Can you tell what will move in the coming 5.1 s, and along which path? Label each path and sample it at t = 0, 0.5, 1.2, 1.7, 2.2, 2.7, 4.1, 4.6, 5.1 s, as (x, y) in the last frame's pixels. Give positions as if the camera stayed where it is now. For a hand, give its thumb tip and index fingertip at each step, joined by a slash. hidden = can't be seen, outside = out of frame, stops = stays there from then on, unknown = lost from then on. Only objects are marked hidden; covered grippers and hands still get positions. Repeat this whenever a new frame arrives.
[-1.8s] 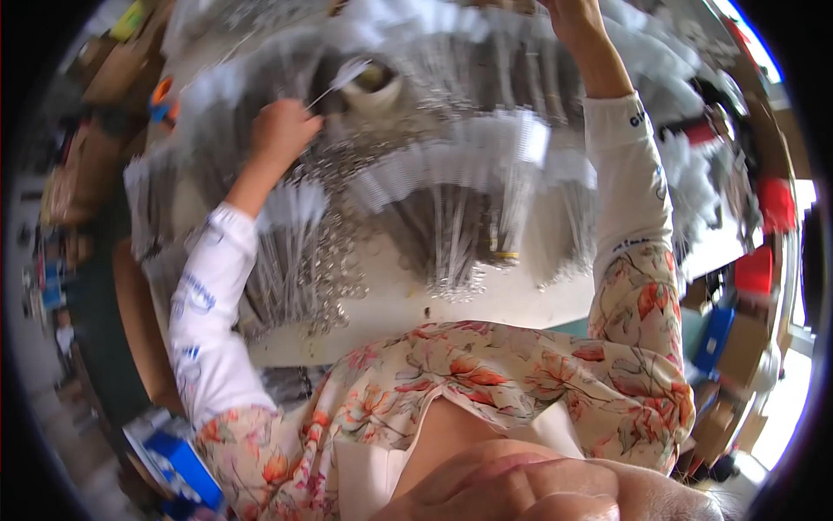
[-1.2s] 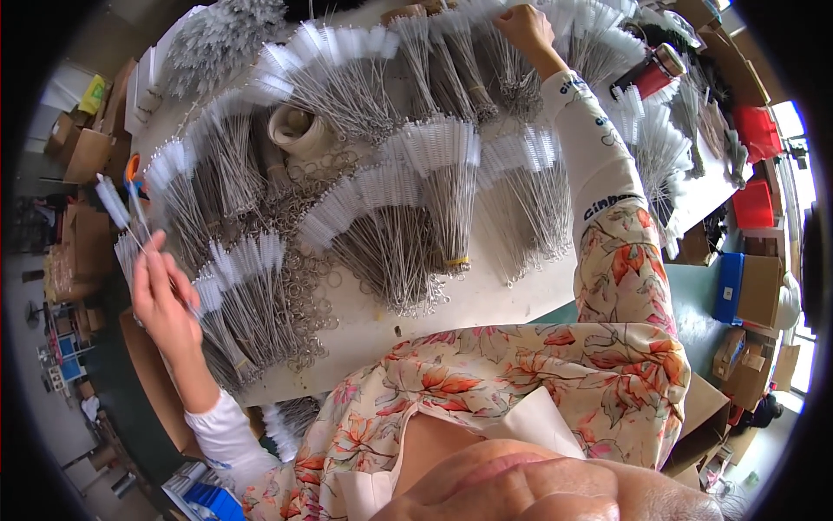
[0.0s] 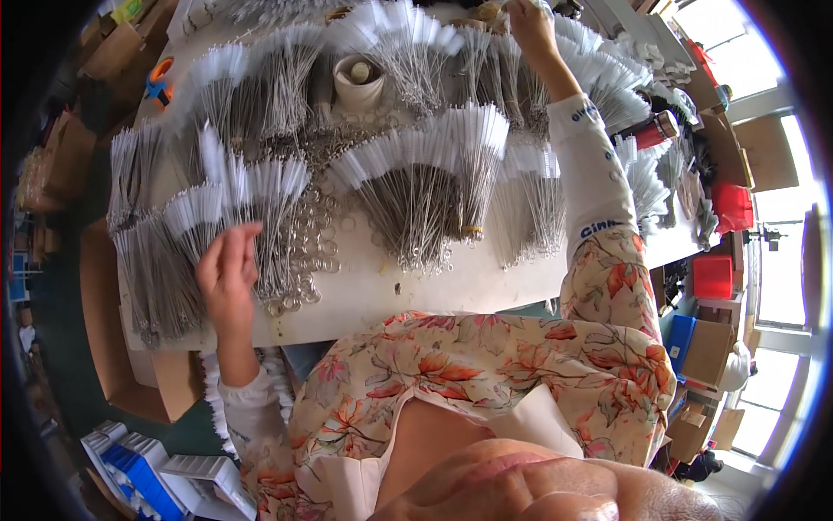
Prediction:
bunch of white wire brushes: (219, 176) (334, 251) (493, 267) (519, 267) (438, 285) (474, 264) (399, 298) stops
metal key ring: hidden hidden hidden hidden (363, 274) (355, 304) (331, 318) stops
bunch of white wire brushes: hidden hidden hidden hidden hidden hidden hidden (496, 108) (521, 139)
left hand: (234, 232)/(254, 228) (357, 197)/(349, 192) (414, 307)/(412, 287) (343, 233)/(340, 223) (345, 279)/(353, 271) (350, 317)/(352, 289) (272, 215)/(266, 217) (272, 219)/(269, 221) (169, 271)/(162, 276)
right hand: (507, 4)/(505, 5) (430, 175)/(409, 165) (435, 288)/(439, 284) (450, 282)/(451, 279) (372, 310)/(369, 304) (377, 325)/(367, 321) (409, 175)/(422, 170) (485, 122)/(472, 122) (566, 161)/(564, 155)

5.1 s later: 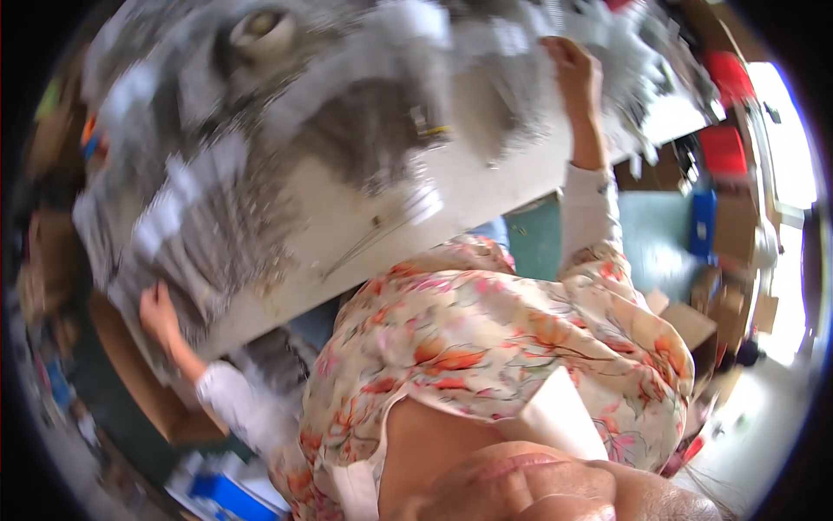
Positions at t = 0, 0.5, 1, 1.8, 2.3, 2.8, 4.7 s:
bunch of white wire brushes: (489, 26) (516, 49) (666, 115) (662, 120) hidden hidden (315, 193)
left hand: (160, 280)/(156, 286) (148, 283)/(151, 285) (108, 287)/(106, 278) (128, 282)/(131, 273) (130, 277)/(133, 267) (126, 309)/(134, 290) (286, 200)/(251, 192)
right hand: (550, 43)/(546, 37) (532, 69)/(533, 68) (658, 124)/(660, 121) (645, 126)/(640, 127) (637, 76)/(637, 72) (666, 25)/(660, 15) (303, 119)/(281, 137)

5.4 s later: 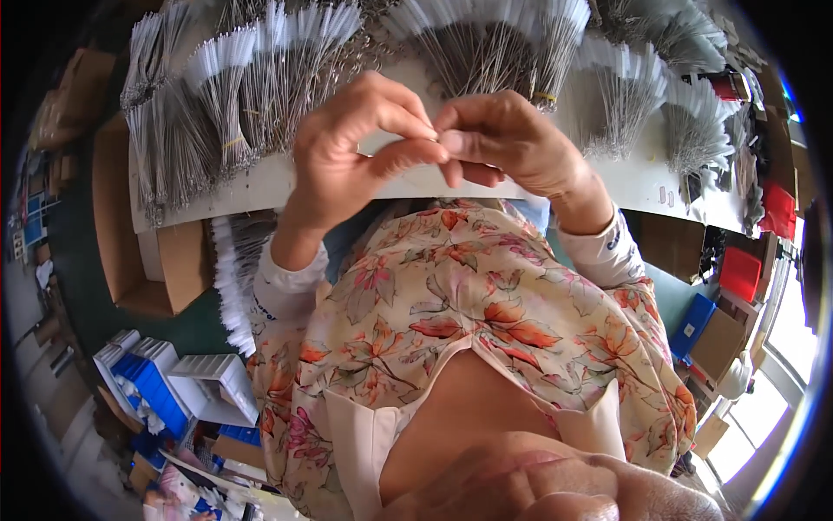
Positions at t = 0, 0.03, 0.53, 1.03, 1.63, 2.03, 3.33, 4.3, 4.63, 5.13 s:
bunch of white wire brushes: (455, 160) (454, 160) (442, 159) (418, 153) (367, 110) (381, 120) (381, 114) (202, 348) (259, 240) hidden
metal key ring: hidden hidden (357, 166) (365, 149) (366, 96) (367, 94) (347, 88) (210, 285) hidden hidden
bunch of white wire brushes: (449, 146) (452, 155) (550, 182) (437, 161) (374, 86) (380, 84) (381, 112) (204, 342) (261, 238) hidden
left hand: (440, 160)/(424, 135) (446, 169)/(429, 145) (356, 165)/(347, 170) (342, 146)/(354, 131) (342, 109)/(328, 67) (344, 103)/(340, 62) (323, 61)/(351, 57) (183, 284)/(201, 282) (285, 229)/(283, 229) (264, 259)/(271, 242)
right hand: (442, 141)/(432, 158) (449, 149)/(439, 167) (504, 162)/(499, 157) (401, 158)/(396, 158) (366, 80)/(360, 92) (377, 72)/(369, 79) (397, 98)/(382, 94) outside outside/(325, 518) (270, 508)/(279, 491)

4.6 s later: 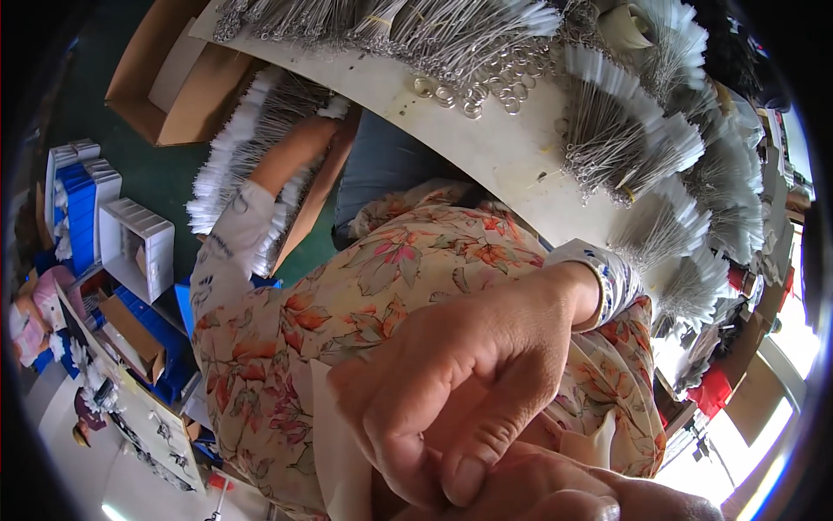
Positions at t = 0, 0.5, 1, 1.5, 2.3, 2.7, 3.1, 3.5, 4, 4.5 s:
bunch of white wire brushes: hidden hidden hidden hidden outside outside hidden hidden (722, 128) (632, 180)
left hand: (335, 133)/(332, 131) (332, 142)/(345, 133) outside outside outside outside unknown
right hand: (499, 508)/(466, 487) (581, 450)/(511, 439) (768, 298)/(746, 285) (702, 76)/(699, 76) (716, 111)/(715, 111) (686, 95)/(692, 105) (760, 180)/(758, 174) (729, 196)/(728, 201) (741, 157)/(734, 134) (675, 185)/(667, 177)

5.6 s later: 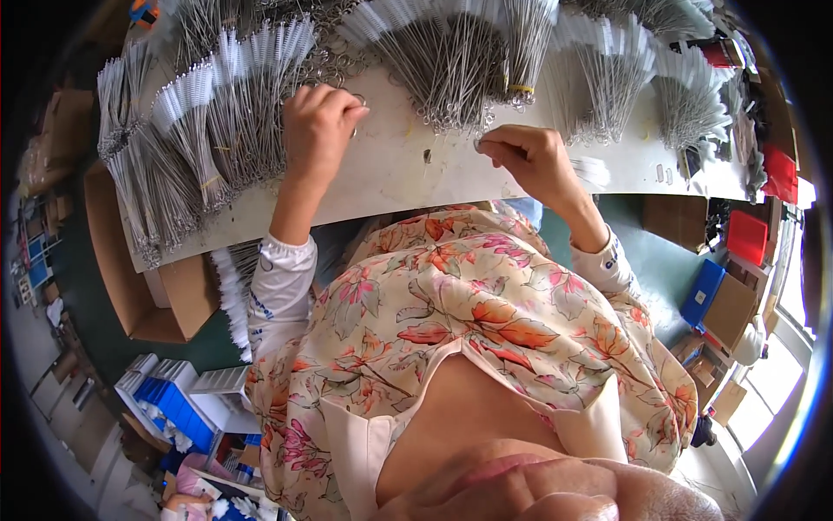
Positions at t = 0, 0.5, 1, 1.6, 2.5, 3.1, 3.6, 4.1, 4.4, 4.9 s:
bunch of white wire brushes: (560, 163) (455, 136) (508, 116) (384, 118) (465, 147) stops
metal key ring: (358, 102) (382, 101) (373, 135) (364, 114) (359, 159) stops
bunch of white wire brushes: hidden hidden hidden hidden hidden outside (638, 59) (686, 77) (704, 86) (624, 21)
left hand: (362, 106)/(356, 103) (356, 98)/(372, 90) (354, 139)/(351, 112) (345, 128)/(336, 91) (280, 82)/(271, 90) (172, 116)/(169, 118) (161, 166)/(162, 172) (136, 172)/(139, 173) (124, 155)/(118, 149) (306, 47)/(328, 36)
right hand: (489, 148)/(487, 146) (394, 140)/(386, 132) (386, 167)/(379, 160) (369, 122)/(363, 127) (472, 26)/(486, 24) outside (633, 68)/(632, 65) (708, 89)/(698, 84) (701, 89)/(704, 94) (677, 13)/outside

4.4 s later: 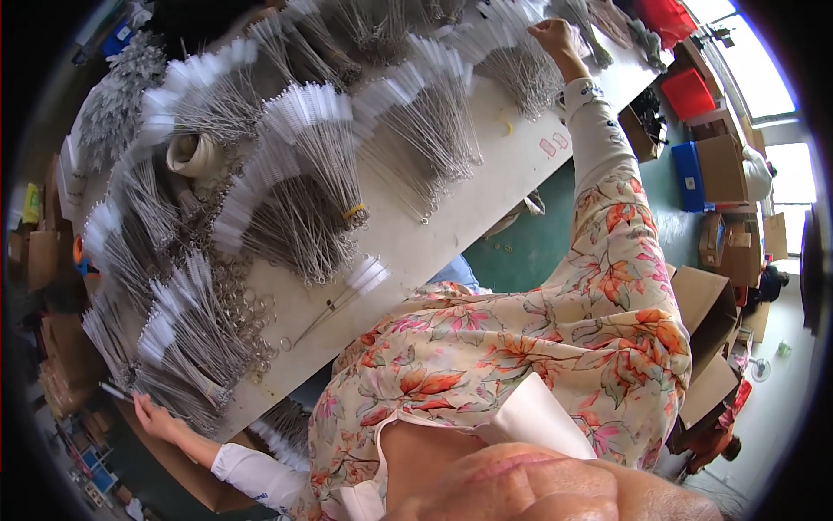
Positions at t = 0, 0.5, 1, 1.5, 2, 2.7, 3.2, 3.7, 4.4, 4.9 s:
bunch of white wire brushes: (338, 302) (338, 302) (338, 302) (338, 302) (338, 302) (316, 311) (267, 329) (271, 347) (297, 329) (292, 343)
metal key ring: (285, 343) (285, 343) hidden hidden hidden (276, 337) (248, 334) (245, 346) (263, 337) (254, 342)
bunch of white wire brushes: (531, 18) (332, 119) (304, 315) (305, 303) (459, 192) (343, 295) (278, 313) (261, 322) (278, 303) (293, 336)
left hand: (141, 399)/(134, 395) (191, 321)/(198, 299) (287, 284)/(273, 278) (331, 368)/(256, 271) (310, 311)/(296, 305) (273, 336)/(272, 324) (255, 334)/(232, 317) (250, 333)/(231, 323) (266, 330)/(248, 315) (251, 338)/(237, 317)
right hand: (530, 25)/(537, 25) (355, 46)/(324, 63) (275, 227)/(262, 248) (295, 309)/(295, 311) (405, 243)/(406, 239) (314, 327)/(310, 323) (270, 320)/(273, 322) (255, 321)/(255, 319) (275, 313)/(276, 307) (278, 329)/(275, 322)

